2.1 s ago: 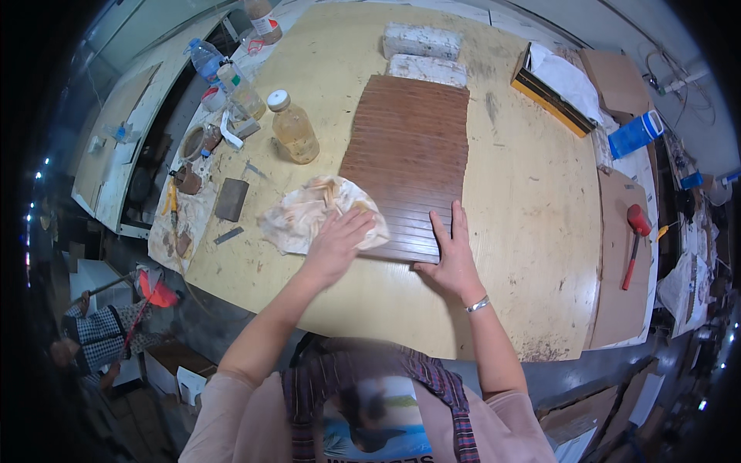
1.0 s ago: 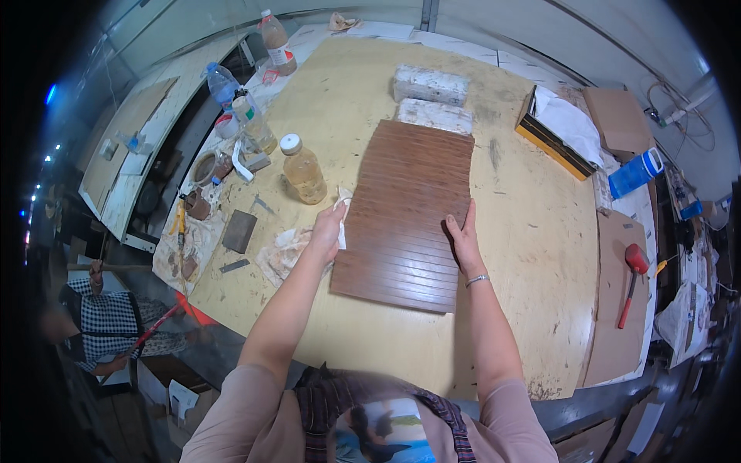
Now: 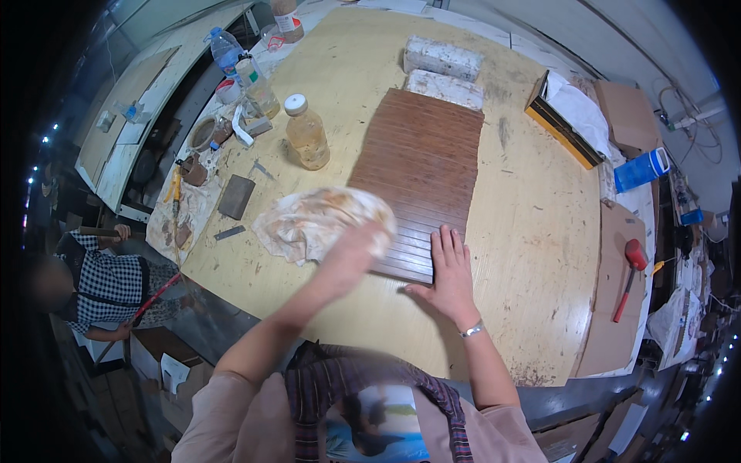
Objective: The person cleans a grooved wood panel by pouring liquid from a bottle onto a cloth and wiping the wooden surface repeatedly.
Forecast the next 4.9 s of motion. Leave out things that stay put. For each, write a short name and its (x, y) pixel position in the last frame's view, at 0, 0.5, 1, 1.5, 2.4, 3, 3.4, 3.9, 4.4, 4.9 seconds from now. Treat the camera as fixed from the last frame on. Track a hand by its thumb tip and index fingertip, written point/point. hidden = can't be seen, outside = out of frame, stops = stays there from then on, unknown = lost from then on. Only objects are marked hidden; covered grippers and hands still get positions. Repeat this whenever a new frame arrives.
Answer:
grooved brown wood panel: (417, 182) (416, 178) (418, 172) (418, 155) stops
stained white cloth: (322, 223) (318, 218) (328, 217) (344, 214) (355, 214) (362, 210) (357, 212) stops
left hand: (364, 252)/(374, 236) (349, 254)/(357, 237) (375, 254)/(381, 230) (391, 254)/(401, 239) (408, 256)/(414, 237) (412, 259)/(422, 236) (408, 256)/(420, 236) (408, 255)/(419, 238) (407, 258)/(420, 235) (405, 258)/(416, 240)
right hand: (413, 285)/(445, 232) (414, 278)/(438, 229) (427, 272)/(449, 225) (436, 268)/(454, 224) (437, 271)/(453, 225) unknown

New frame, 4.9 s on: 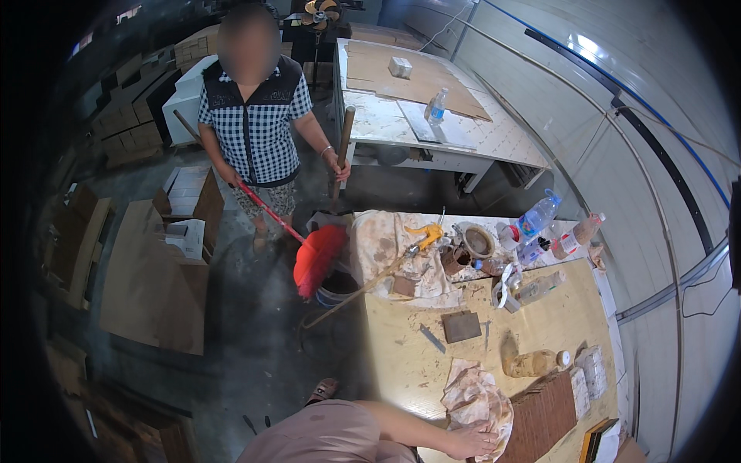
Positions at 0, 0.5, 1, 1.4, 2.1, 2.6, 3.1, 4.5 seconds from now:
grooved brown wood panel: (542, 418) (542, 418) (542, 418) (542, 418) (542, 418) (542, 418) (534, 426) (514, 414)
stained white cloth: (477, 404) (476, 403) (477, 403) (477, 405) (477, 406) (475, 406) (477, 403) (479, 373)
left hand: (472, 455)/(487, 452) (468, 454)/(489, 451) (471, 453)/(489, 451) (470, 453)/(487, 452) (470, 452)/(488, 451) (467, 452)/(486, 452) (466, 449)/(484, 448) (510, 378)/(505, 379)
right hand: outside outside outside outside outside outside outside (540, 450)/(547, 443)

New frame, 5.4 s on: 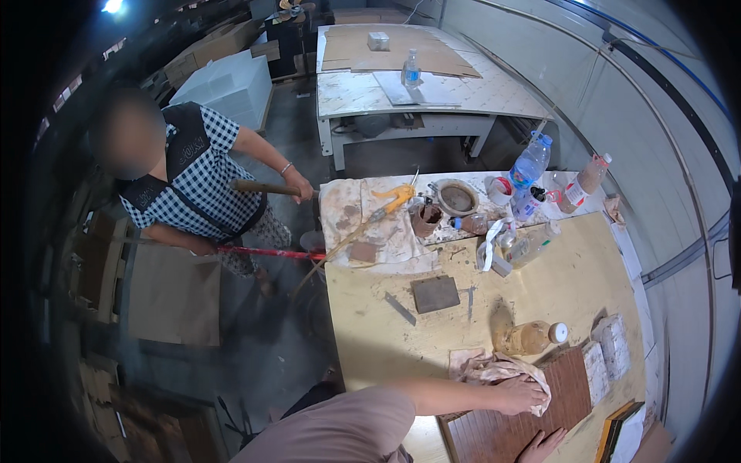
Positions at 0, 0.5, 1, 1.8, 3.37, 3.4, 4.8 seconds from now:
stained white cloth: (502, 375) (504, 368) (499, 377) (454, 350) (449, 344) (445, 342) (477, 375)
white-capped bottle of yellowish liquid: (533, 338) (533, 338) (533, 338) (533, 338) (519, 343) (515, 340) (528, 308)
left hand: (528, 409)/(542, 399) (529, 401)/(546, 389) (508, 414)/(528, 404) (437, 316)/(461, 323) (439, 321)/(453, 321) (440, 322)/(453, 322) (478, 416)/(502, 407)
right hand: (542, 431)/(563, 428) (542, 429)/(562, 424) (541, 432)/(561, 428) (517, 357)/(550, 345) (472, 337)/(482, 337) (470, 336)/(482, 336) unknown

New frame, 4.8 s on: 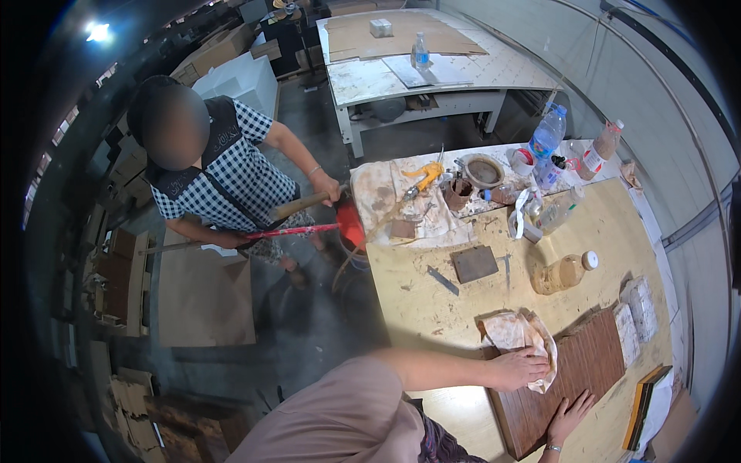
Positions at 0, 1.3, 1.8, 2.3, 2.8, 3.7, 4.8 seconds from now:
stained white cloth: (521, 341) (545, 329) (583, 300) (562, 336) (544, 339) (553, 327) (549, 328)
left hand: (524, 382)/(546, 372) (556, 362)/(573, 354) (600, 320)/(610, 308) (548, 360)/(565, 360) (511, 372)/(531, 372) (536, 353)/(549, 357) (526, 349)/(540, 353)

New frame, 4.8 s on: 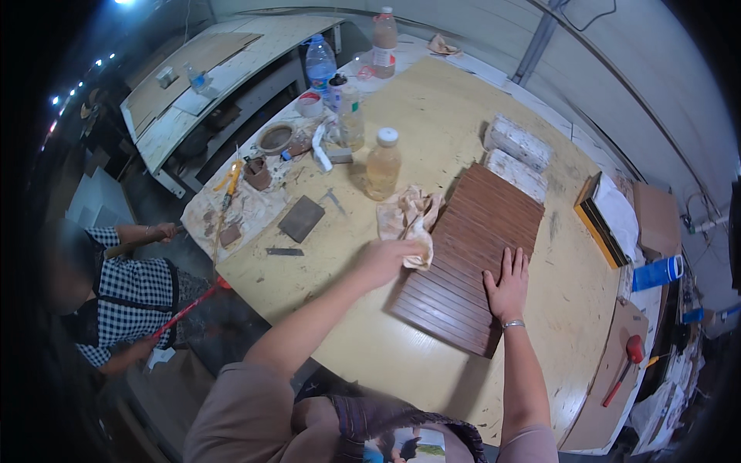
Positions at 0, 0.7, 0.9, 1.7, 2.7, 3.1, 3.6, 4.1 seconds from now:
stained white cloth: (409, 223) (324, 245) (322, 246) (332, 278) (349, 275) (342, 304) (317, 287) (349, 305)
left hand: (402, 257)/(419, 250) (289, 229)/(310, 217) (293, 233)/(312, 218) (316, 258)/(327, 253) (336, 245)/(340, 238) (347, 278)/(348, 273) (285, 234)/(290, 227) (323, 300)/(332, 286)
right hand: (486, 273)/(510, 249) (364, 291)/(368, 268) (329, 286)/(335, 271) (358, 244)/(352, 246) (400, 238)/(393, 239) (359, 295)/(361, 271) (354, 313)/(349, 309) (360, 312)/(351, 289)

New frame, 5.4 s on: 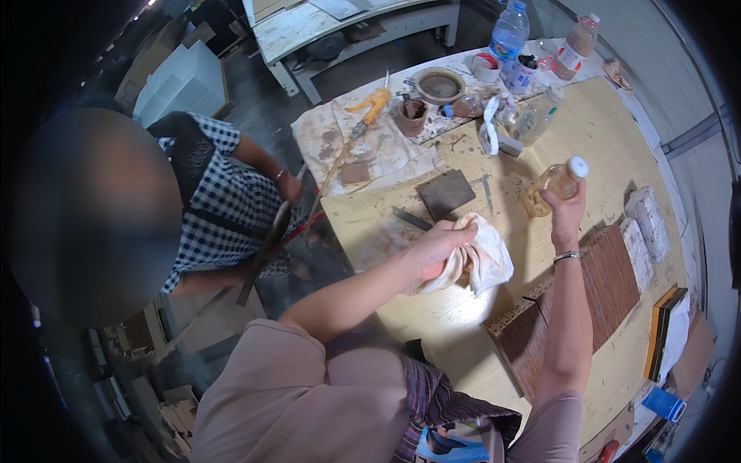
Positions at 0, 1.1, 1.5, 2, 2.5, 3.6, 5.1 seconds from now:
grooved brown wood panel: (570, 310) (570, 310) (570, 310) (570, 310) (571, 305) (568, 294) (574, 310)
stained white cloth: (469, 255) (465, 236) (471, 234) (486, 247) (539, 292) (488, 255) (548, 290)
white-capped bottle of yellowish liquid: (555, 188) (562, 233) (543, 201) (549, 191) stops
left hand: (468, 228)/(477, 231) (469, 207)/(483, 210) (461, 202)/(478, 206) (482, 220)/(496, 223) (524, 334)/(545, 335) (484, 278)/(501, 265) (525, 317)/(545, 312)
right hand: (536, 192)/(558, 167) (548, 235)/(541, 216) (540, 215)/(552, 189) (569, 255)/(605, 237) (562, 359)/(578, 354) (565, 347)/(581, 341) (511, 376)/(561, 360)

